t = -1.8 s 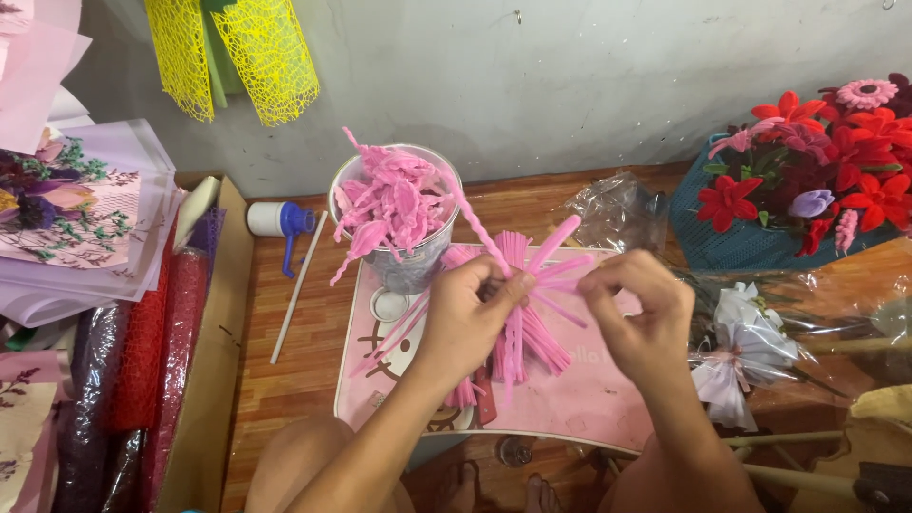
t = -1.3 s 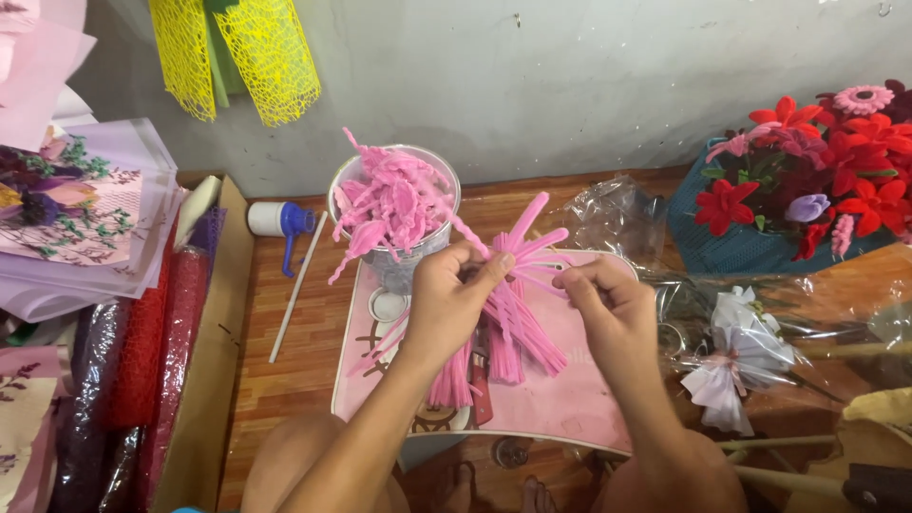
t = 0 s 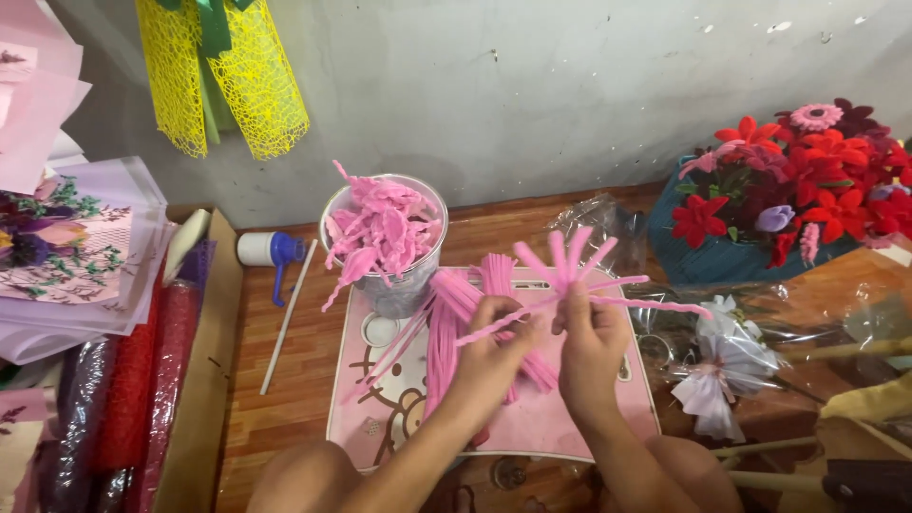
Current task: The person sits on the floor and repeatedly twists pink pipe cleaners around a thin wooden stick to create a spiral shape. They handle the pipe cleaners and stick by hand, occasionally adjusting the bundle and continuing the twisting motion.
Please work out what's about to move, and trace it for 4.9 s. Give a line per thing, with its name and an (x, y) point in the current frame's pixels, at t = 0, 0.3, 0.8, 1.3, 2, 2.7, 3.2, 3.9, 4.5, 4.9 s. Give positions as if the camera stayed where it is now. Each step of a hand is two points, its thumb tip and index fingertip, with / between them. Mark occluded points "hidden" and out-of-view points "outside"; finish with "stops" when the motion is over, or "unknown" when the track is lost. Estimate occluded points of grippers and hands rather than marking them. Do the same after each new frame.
pink pipe cleaner petal: (573, 285) (557, 293) (521, 312) (537, 321) (530, 370) (517, 291) (495, 293) (475, 284) (479, 314) (488, 294)
thin wooden stick: hidden hidden hidden (563, 270) (522, 284) (544, 278) (560, 273) (584, 282) (521, 255) (538, 268)
left hand: (542, 319)/(526, 320) (572, 341)/(579, 290) (532, 318)/(541, 282) (540, 353)/(553, 335) (529, 420)/(569, 405) (532, 304)/(522, 265) (512, 283)/(512, 277) (505, 273)/(503, 266) (503, 323)/(500, 322) (508, 291)/(507, 293)
right hand: (578, 286)/(555, 327) (553, 311)/(547, 352) (510, 332)/(520, 346) (548, 306)/(546, 310) (523, 341)/(522, 340) (551, 283)/(548, 307) (537, 291)/(534, 301) (534, 315)/(535, 321) (499, 302)/(508, 304) (516, 303)/(518, 308)

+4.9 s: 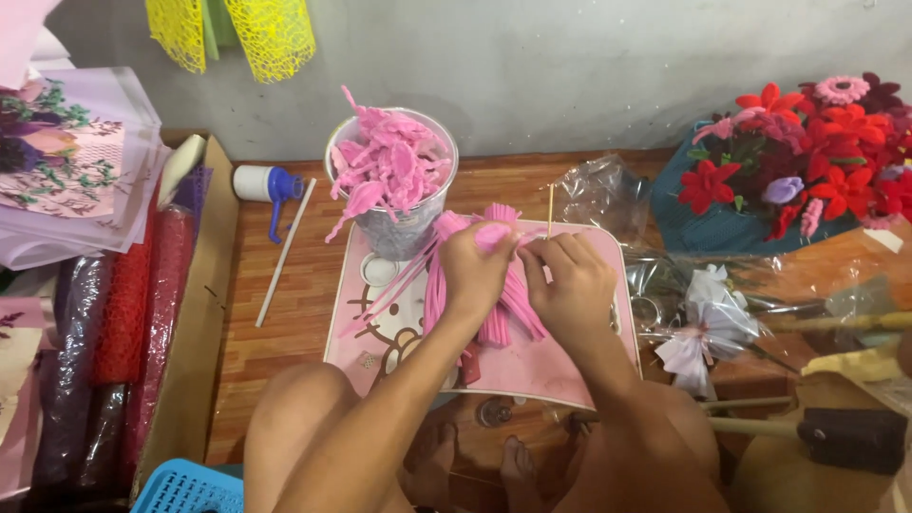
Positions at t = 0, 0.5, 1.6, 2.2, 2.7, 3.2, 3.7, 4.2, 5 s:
pink pipe cleaner petal: (496, 238) (492, 238) (506, 237) (499, 225) (500, 212) (504, 206) (554, 252) (537, 247) (555, 224)
thin wooden stick: (550, 214) (545, 204) hidden hidden hidden hidden (587, 202) (587, 210) (582, 195)
left hand: (516, 237)/(514, 240) (524, 248)/(517, 247) (515, 238)/(504, 247) (516, 209)/(512, 211) (517, 223)/(506, 213) (523, 236)/(511, 232) (526, 285)/(523, 284) (523, 247)/(523, 262) (538, 254)/(538, 210)
right hand: (524, 249)/(526, 253) (520, 251)/(521, 249) (514, 270)/(510, 285) (509, 263)/(488, 280) (511, 262)/(490, 279) (523, 256)/(501, 276) (555, 243)/(556, 236) (540, 238)/(543, 246) (566, 227)/(554, 227)

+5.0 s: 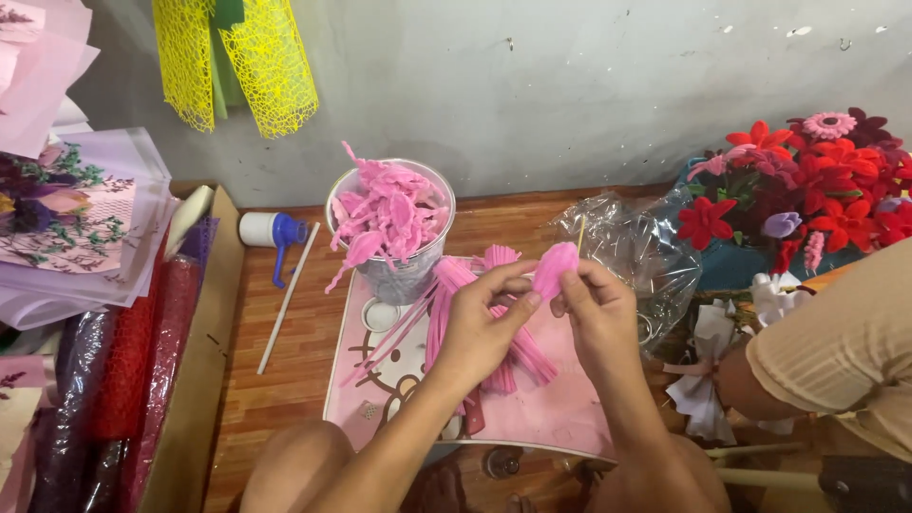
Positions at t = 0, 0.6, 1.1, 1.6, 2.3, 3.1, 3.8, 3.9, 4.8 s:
pink pipe cleaner petal: (554, 269) (512, 255) (502, 282) (505, 288) (495, 299) (500, 292) (462, 249) (441, 221) (374, 213)
thin wooden stick: (580, 239) (545, 256) (530, 267) hidden hidden hidden hidden hidden hidden
left hand: (538, 301)/(536, 256) (513, 272)/(508, 261) (502, 266)/(507, 258) (496, 266)/(504, 269) (499, 271)/(499, 277) (496, 268)/(500, 270) (448, 228)/(451, 233) (423, 205)/(429, 209) (416, 217)/(414, 188)
right hand: (566, 272)/(554, 271) (514, 298)/(513, 292) (508, 317)/(518, 322) (519, 303)/(520, 304) (506, 315)/(510, 319) (513, 307)/(509, 312) (542, 289)/(543, 285) (524, 312)/(531, 306) (535, 316)/(528, 317)

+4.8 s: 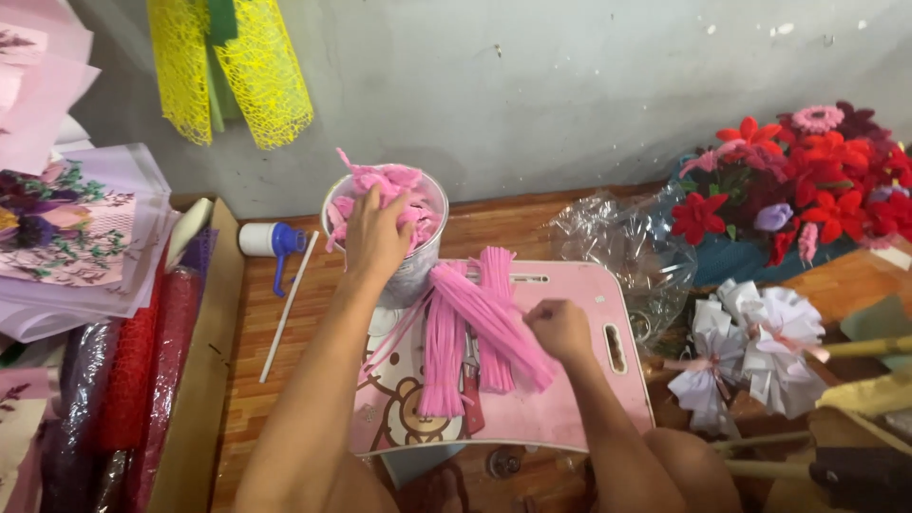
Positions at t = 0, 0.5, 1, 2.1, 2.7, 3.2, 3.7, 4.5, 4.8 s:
pink pipe cleaner petal: (370, 221) (360, 257) stops
thin wooden stick: hidden hidden hidden hidden (616, 247) (611, 250) (589, 264) (457, 336) (503, 307)
thick bundle of pink pipe cleaners: (492, 325) (544, 331) (485, 318) (472, 303) stops
thin bunch of pink pipe cleaners: hidden hidden hidden (450, 259) (574, 307) (573, 309) (554, 307) (406, 290) (513, 312)
left hand: (412, 223)/(409, 195) (503, 254)/(515, 284) (461, 264)/(462, 258) (452, 194)/(481, 212) (576, 307)/(582, 346) (573, 311)/(564, 349) (566, 302)/(549, 332) (264, 186)/(277, 192) (511, 306)/(501, 296)
right hand: (533, 318)/(526, 319) (558, 300)/(553, 299) (502, 362)/(506, 371) (547, 360)/(534, 356) (593, 296)/(592, 290) (591, 303)/(584, 282) (573, 306)/(563, 288) (482, 333)/(483, 368) (525, 314)/(534, 356)

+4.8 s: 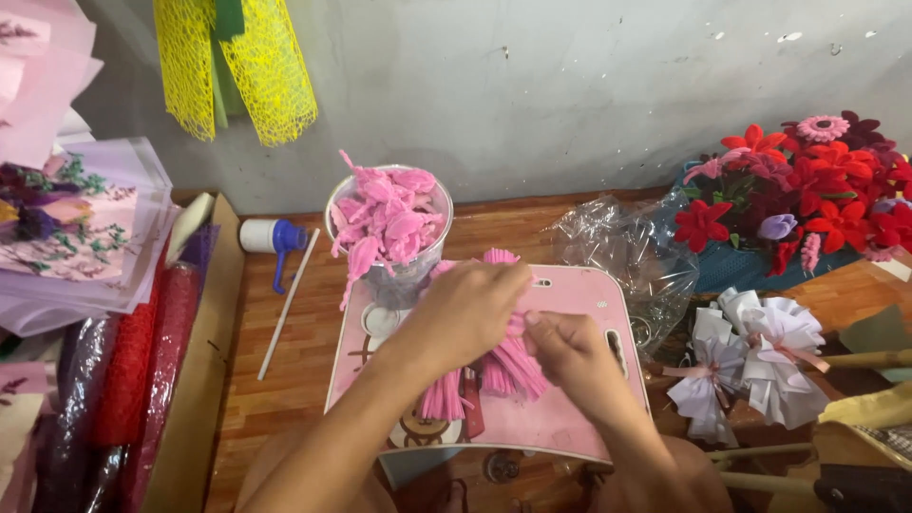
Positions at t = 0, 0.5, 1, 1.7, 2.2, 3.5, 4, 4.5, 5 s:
thin wooden stick: (508, 311) (592, 262) (585, 256) hidden hidden (453, 375) (488, 374) (518, 334) (551, 289)
thin bunch of pink pipe cleaners: (519, 316) (533, 283) (551, 298) (520, 319) (512, 369) (407, 299) (513, 332) (554, 325) (543, 328)
left hand: (516, 310)/(507, 300) (520, 276)/(515, 285) (547, 282)/(534, 304) (521, 256)/(529, 286) (501, 253)/(514, 287) (251, 174)/(270, 186) (502, 318)/(523, 305) (555, 303)/(544, 325) (545, 304)/(532, 330)
right hand: (530, 318)/(538, 361) (595, 297)/(581, 288) (574, 304)/(574, 294) (812, 332)/(800, 277) (503, 331)/(483, 351) (491, 356)/(499, 404) (515, 350)/(521, 396) (588, 298)/(545, 363) (554, 333)/(555, 340)

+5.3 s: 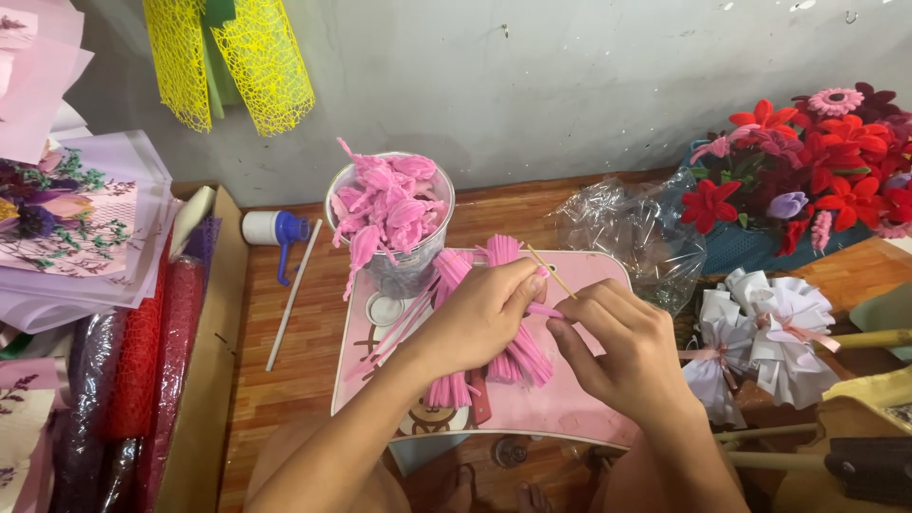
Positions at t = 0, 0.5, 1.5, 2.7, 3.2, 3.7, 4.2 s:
thin wooden stick: (551, 272) hidden hidden (579, 235) (548, 231) (520, 255) hidden
thin bunch of pink pipe cleaners: (540, 309) (470, 263) (565, 295) (548, 274) (571, 300) (514, 274) (541, 288)
left hand: (539, 278)/(528, 307) (340, 206)/(351, 207) (563, 294)/(556, 309) (548, 268)/(545, 309) (612, 334)/(615, 363) (435, 209)/(440, 216) (546, 317)/(561, 269)
right hand: (555, 316)/(558, 326) (574, 295)/(573, 311) (581, 302)/(564, 318) (578, 277)/(568, 269) (535, 256)/(537, 264) (539, 293)/(541, 301) (558, 286)/(558, 294)

